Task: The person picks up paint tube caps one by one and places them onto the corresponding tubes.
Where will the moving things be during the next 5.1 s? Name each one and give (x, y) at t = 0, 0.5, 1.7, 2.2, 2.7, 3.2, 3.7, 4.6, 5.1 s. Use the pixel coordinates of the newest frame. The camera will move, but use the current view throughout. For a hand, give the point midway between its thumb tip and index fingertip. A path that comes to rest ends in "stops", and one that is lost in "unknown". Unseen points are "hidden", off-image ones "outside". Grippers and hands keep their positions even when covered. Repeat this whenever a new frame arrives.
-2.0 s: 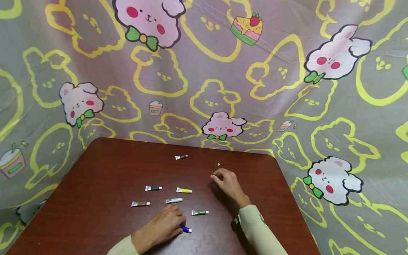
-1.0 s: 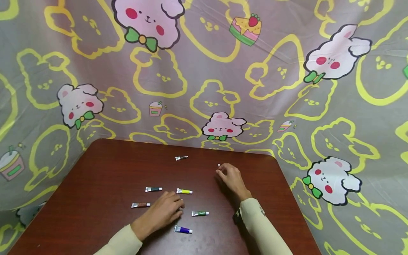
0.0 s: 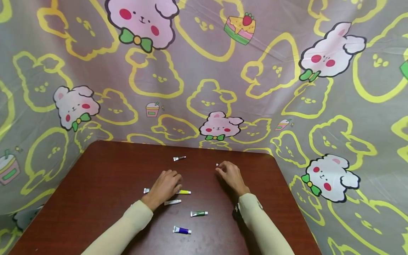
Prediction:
left hand: (180, 184) (179, 176) (175, 164) (177, 161) stops

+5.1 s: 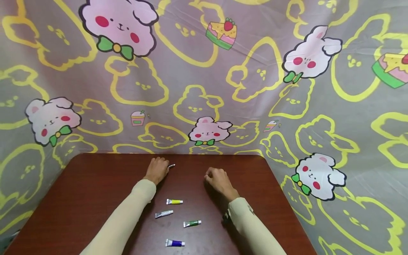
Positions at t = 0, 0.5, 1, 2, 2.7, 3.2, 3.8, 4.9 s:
dark brown paint tube: (171, 166) (168, 171) (169, 176) (167, 188) (168, 194) (169, 199) (171, 205) (172, 216)
small white tube cap: hidden (204, 179) (200, 183) (195, 192) (191, 196) (188, 202) (184, 208) (179, 216)
left hand: (166, 167) (164, 172) (164, 177) (163, 189) (165, 195) (166, 200) (167, 206) (169, 218)
right hand: (206, 177) (203, 181) (200, 184) (194, 194) (189, 198) (187, 204) (182, 210) (178, 218)

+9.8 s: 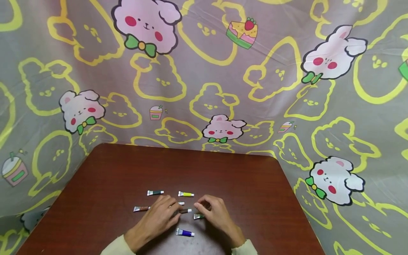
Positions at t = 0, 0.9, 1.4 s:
dark brown paint tube: (182, 211) (171, 215) (168, 219)
small white tube cap: (190, 210) (177, 215) (175, 219)
left hand: (180, 212) (169, 215) (166, 220)
right hand: (195, 206) (203, 201) (206, 198)

